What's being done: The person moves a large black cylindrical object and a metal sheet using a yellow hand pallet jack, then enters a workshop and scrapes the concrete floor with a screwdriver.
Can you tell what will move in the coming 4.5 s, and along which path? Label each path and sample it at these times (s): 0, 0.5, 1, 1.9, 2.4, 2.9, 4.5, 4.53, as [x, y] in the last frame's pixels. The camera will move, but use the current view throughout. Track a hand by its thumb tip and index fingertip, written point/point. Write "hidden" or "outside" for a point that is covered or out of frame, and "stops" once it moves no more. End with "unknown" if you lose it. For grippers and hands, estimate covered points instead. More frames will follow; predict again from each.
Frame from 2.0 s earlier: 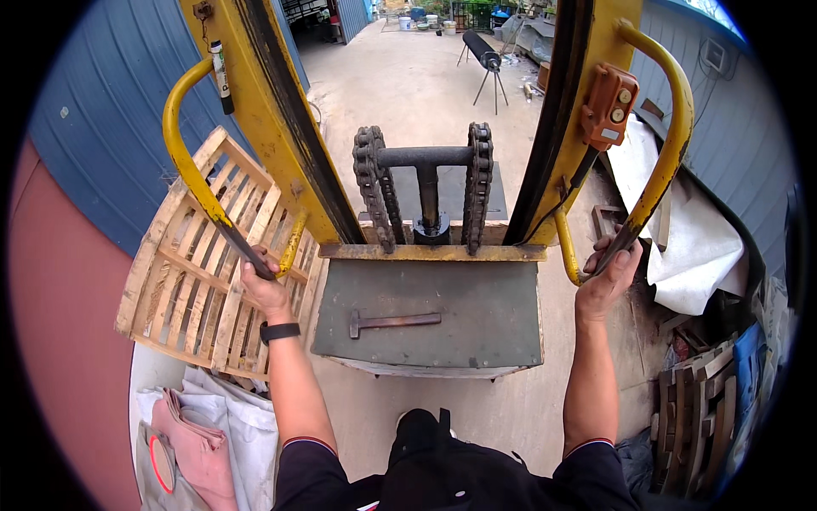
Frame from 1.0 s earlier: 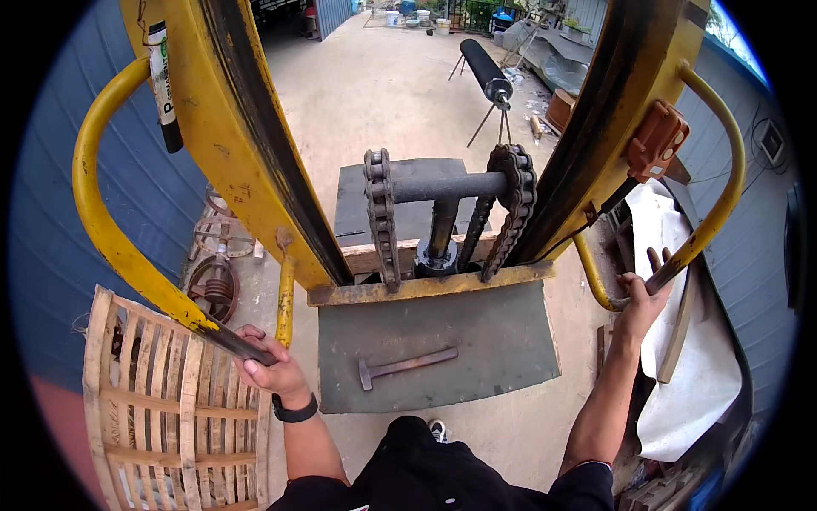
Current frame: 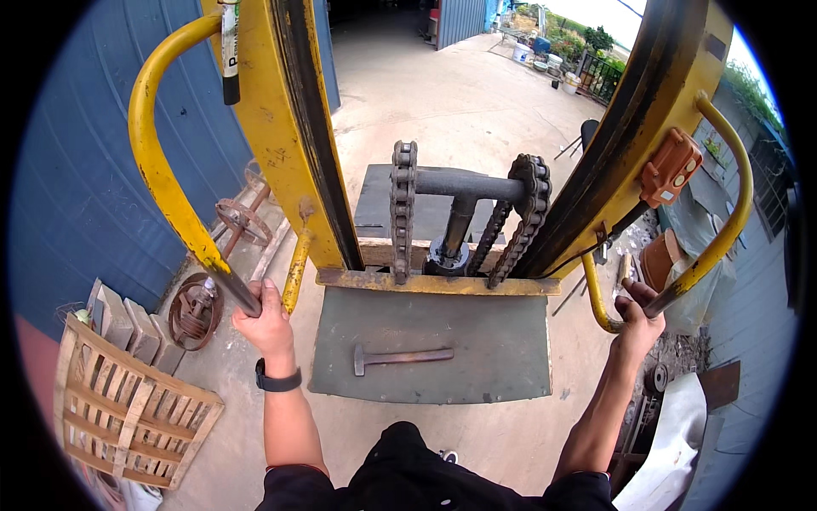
yellow hand pallet stacker: [440, 282] [482, 228] [480, 199] [409, 111] [401, 125] [396, 138] [596, 158] [596, 161]
left hand: [264, 276]/[272, 294] [304, 222]/[310, 233] [308, 195]/[311, 204] [320, 121]/[323, 129] [327, 129]/[326, 135] [314, 147]/[316, 156] [429, 143]/[430, 152] [433, 144]/[433, 154]
right hand: [628, 302]/[635, 282] [635, 261]/[637, 246] [634, 220]/[631, 224] [536, 130]/[535, 136] [523, 144]/[525, 147] [525, 159]/[525, 164] [679, 202]/[677, 211] [678, 206]/[676, 213]

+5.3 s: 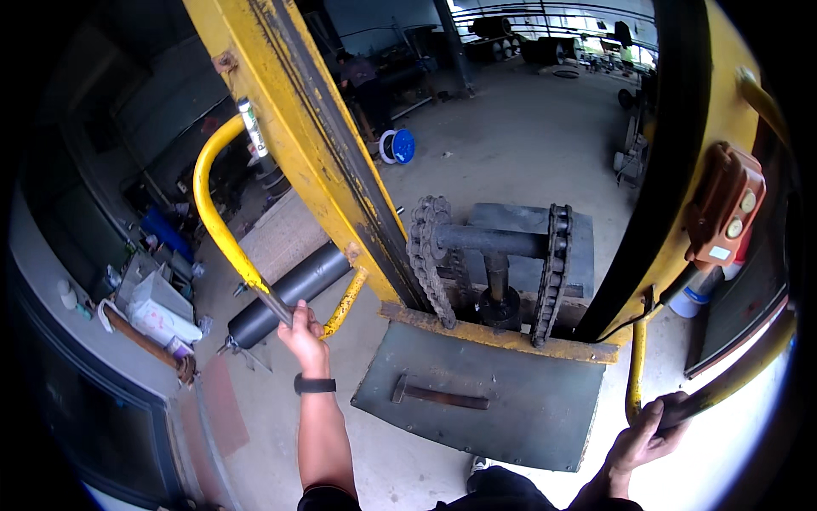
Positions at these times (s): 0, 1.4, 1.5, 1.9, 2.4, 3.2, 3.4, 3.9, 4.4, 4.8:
yellow hand pallet stacker: [494, 336] [403, 375] [413, 365] [416, 275] [472, 236] [511, 175] [515, 173] [509, 159] [495, 158] [488, 161]
left hand: [297, 303]/[299, 317] [222, 342]/[225, 348] [234, 325]/[236, 332] [259, 245]/[261, 252] [333, 217]/[333, 222] [424, 153]/[421, 162] [432, 146]/[429, 155] [435, 137]/[433, 144] [430, 137]/[426, 135] [420, 139]/[415, 143]
right hand: [660, 404]/[668, 397] outside [528, 484]/[528, 487] [547, 266]/[547, 274] [606, 187]/[607, 191] [608, 118]/[614, 118] [608, 114]/[613, 113] [586, 101]/[588, 105] [576, 97]/[579, 100] [569, 107]/[572, 108]

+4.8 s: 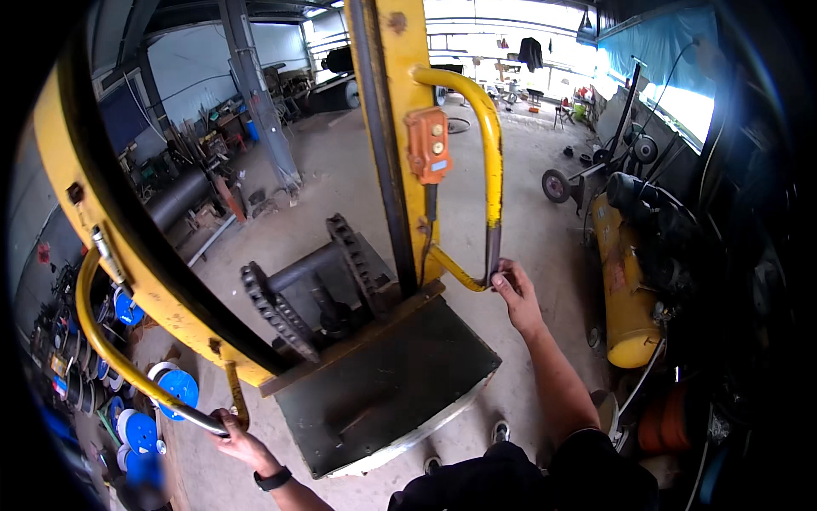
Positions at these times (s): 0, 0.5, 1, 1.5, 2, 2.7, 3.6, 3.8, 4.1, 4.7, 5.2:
yellow hand pallet stacker: [351, 342] [449, 468] stops
left hand: [221, 413]/[218, 413] [442, 363]/[405, 382] [536, 261]/[527, 243] [494, 195]/[484, 183] [472, 93]/[483, 95] [374, 131]/[369, 132] [351, 159]/[342, 159] [335, 155]/[327, 152] [338, 195]/[335, 197] [306, 208]/[304, 214] [281, 190]/[280, 192]
right hand: [494, 281]/[496, 270] [491, 349]/[490, 348] [504, 295]/[503, 296] [532, 234]/[534, 235] [430, 148]/[429, 150] [448, 176]/[451, 177] [388, 167]/[390, 169] [392, 161]/[395, 160] [364, 171]/[366, 171] [299, 176]/[300, 177] [331, 194]/[332, 194]

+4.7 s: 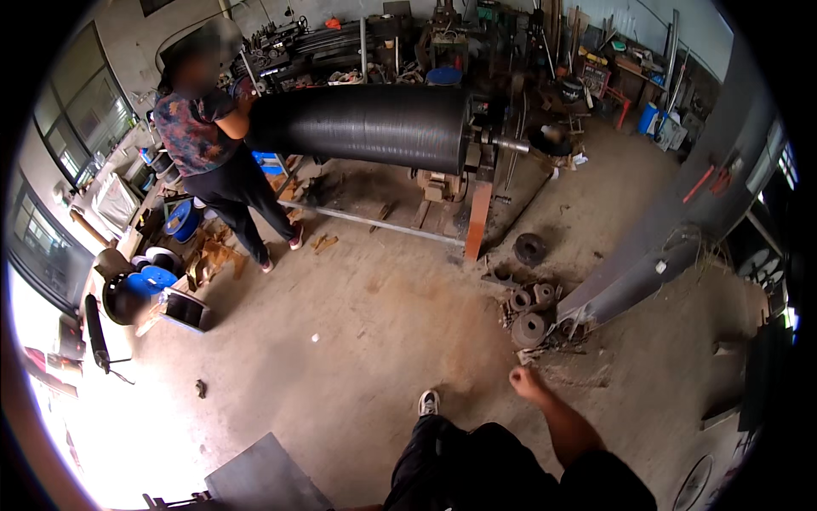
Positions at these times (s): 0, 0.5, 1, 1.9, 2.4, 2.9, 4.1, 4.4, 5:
left hand: [397, 448]/[393, 442] [439, 382]/[441, 374] [512, 371]/[514, 364] [631, 425]/[630, 421] [649, 463]/[647, 460] outside unknown
right hand: [509, 380]/[510, 378] [502, 423]/[503, 424] [522, 483]/[519, 483] [506, 493]/[503, 490] outside outside unknown

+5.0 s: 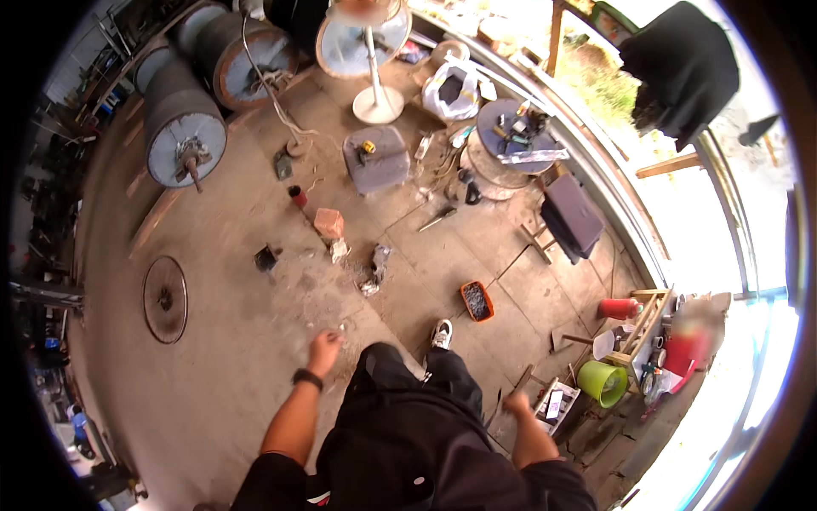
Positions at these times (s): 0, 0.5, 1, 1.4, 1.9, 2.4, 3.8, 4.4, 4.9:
screwdriver with black and yellow handle: [438, 218] [438, 218] [438, 218] [438, 218] [448, 211] [445, 238] [389, 382] [477, 423] [479, 462]
left hand: [343, 338]/[338, 332] [389, 357]/[382, 350] [449, 374]/[437, 361] [514, 331]/[502, 343] [506, 317]/[509, 316] [500, 295]/[490, 290] [428, 359]/[425, 362] [399, 345]/[401, 350] [407, 374]/[409, 377]
right hand: [506, 395]/[508, 396] [471, 207]/[470, 207] [485, 257]/[487, 260] [483, 232]/[481, 230] [482, 209]/[479, 207] [484, 264]/[479, 242] [420, 344]/[414, 340] [500, 375]/[471, 383] [500, 415]/[472, 422]

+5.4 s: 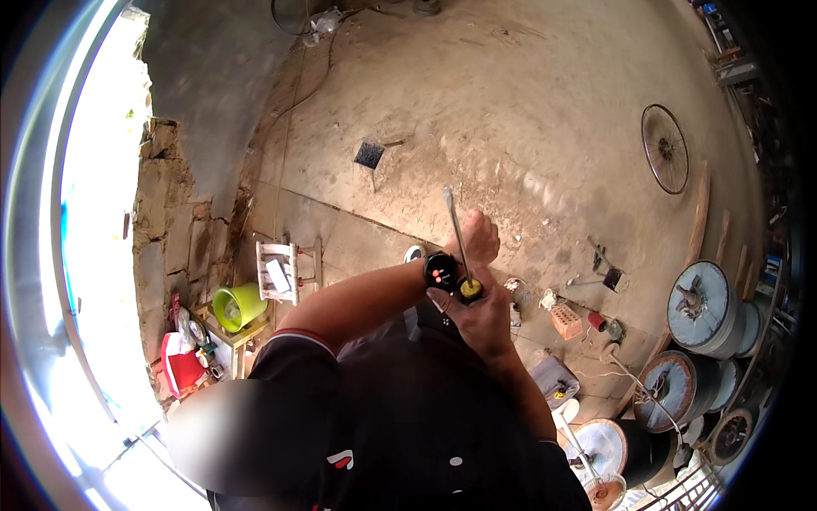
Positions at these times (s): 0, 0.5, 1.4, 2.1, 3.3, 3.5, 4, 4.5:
screwdriver with black and yellow handle: [463, 258] [460, 226] [483, 195] [496, 178] [482, 200] [496, 185] [508, 160] [498, 168]
left hand: [484, 246]/[479, 241] [473, 264]/[472, 257] [442, 210]/[441, 211] [439, 180]/[440, 176] [458, 185]/[454, 192] [439, 180]/[438, 187] [423, 185]/[426, 191] [430, 184]/[433, 188]
right hand: [436, 294]/[453, 266] [464, 257]/[471, 232] [492, 205]/[489, 194] [503, 191]/[501, 180] [495, 208]/[488, 197] [501, 193]/[496, 182] [507, 164]/[511, 155] [501, 180]/[503, 170]

